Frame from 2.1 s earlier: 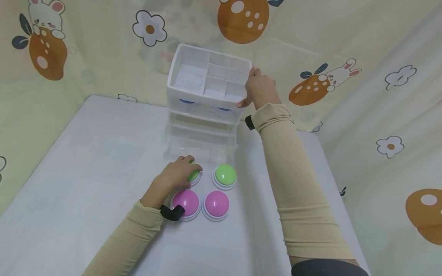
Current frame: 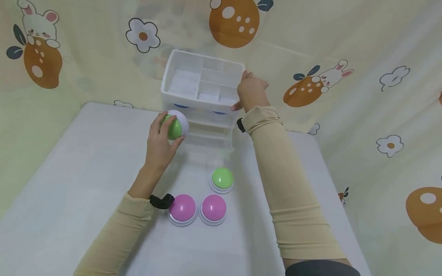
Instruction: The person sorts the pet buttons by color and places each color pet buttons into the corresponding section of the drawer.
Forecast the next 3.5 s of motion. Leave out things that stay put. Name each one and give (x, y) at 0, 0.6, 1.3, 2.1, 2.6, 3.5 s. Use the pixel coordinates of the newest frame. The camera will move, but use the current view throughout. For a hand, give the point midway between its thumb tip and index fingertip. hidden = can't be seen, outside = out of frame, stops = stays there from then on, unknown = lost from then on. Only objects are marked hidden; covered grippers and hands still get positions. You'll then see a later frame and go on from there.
green pet button: (175, 126) (180, 129) (181, 130) (183, 132) stops
left hand: (188, 128) (194, 131) (196, 133) (197, 138) (197, 140) (195, 136)

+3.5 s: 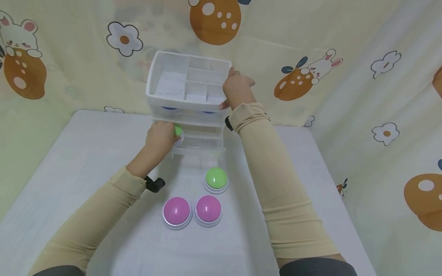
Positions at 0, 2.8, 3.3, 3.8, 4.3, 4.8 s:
green pet button: (216, 179) (216, 183) (214, 183) (210, 181) (210, 180) (213, 169)
left hand: (184, 137) (225, 186) (223, 186) (220, 186) (220, 185) (223, 176)

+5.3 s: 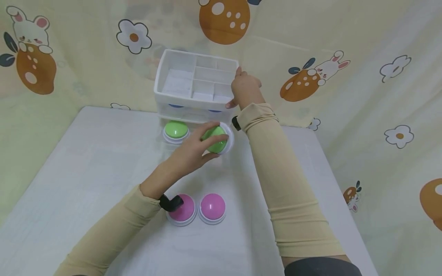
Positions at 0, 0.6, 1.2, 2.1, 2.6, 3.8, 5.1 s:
green pet button: (218, 139) (216, 131) (221, 134) (224, 136) (228, 137) (210, 130) (210, 130)
left hand: (229, 147) (224, 138) (227, 142) (229, 141) (228, 142) (217, 131) (172, 135)

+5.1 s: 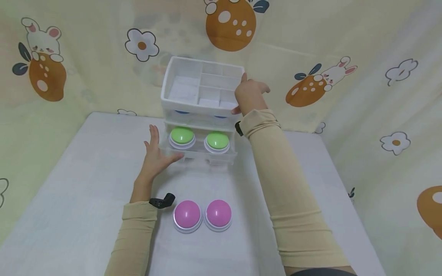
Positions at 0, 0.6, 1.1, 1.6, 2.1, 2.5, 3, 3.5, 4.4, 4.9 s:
clear plastic drawer: (198, 149) (198, 147) (199, 145) (199, 143) (199, 141) (199, 138) (199, 136) (199, 135) stops
left hand: (178, 140) (178, 139) (179, 138) (180, 136) (181, 133) (181, 131) (181, 129) unknown

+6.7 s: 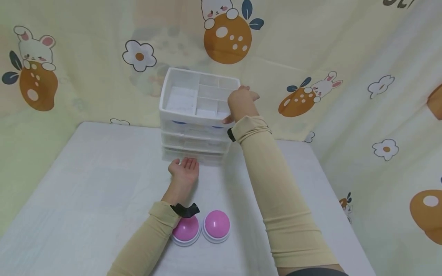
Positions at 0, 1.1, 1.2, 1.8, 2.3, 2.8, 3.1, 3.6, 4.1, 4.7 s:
clear plastic drawer: (194, 156) (193, 161) (194, 161) (193, 163) (193, 165) stops
left hand: (192, 158) (192, 166) (192, 167) (191, 170) (192, 173) (194, 175) (193, 177) (190, 180) (207, 214) (206, 231)

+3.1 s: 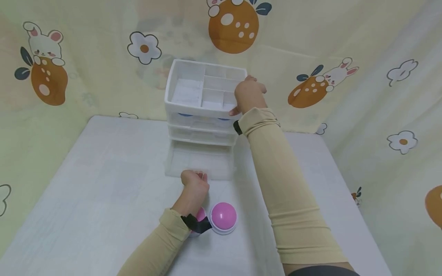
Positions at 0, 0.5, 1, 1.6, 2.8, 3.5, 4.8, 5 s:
pink pet button: (197, 219) (197, 219) (197, 219) (194, 219) (195, 218) (194, 218) (187, 185) (184, 178)
left hand: (200, 171) (196, 173) (213, 207) (213, 223) (210, 225) (209, 224) (202, 193) (200, 187)

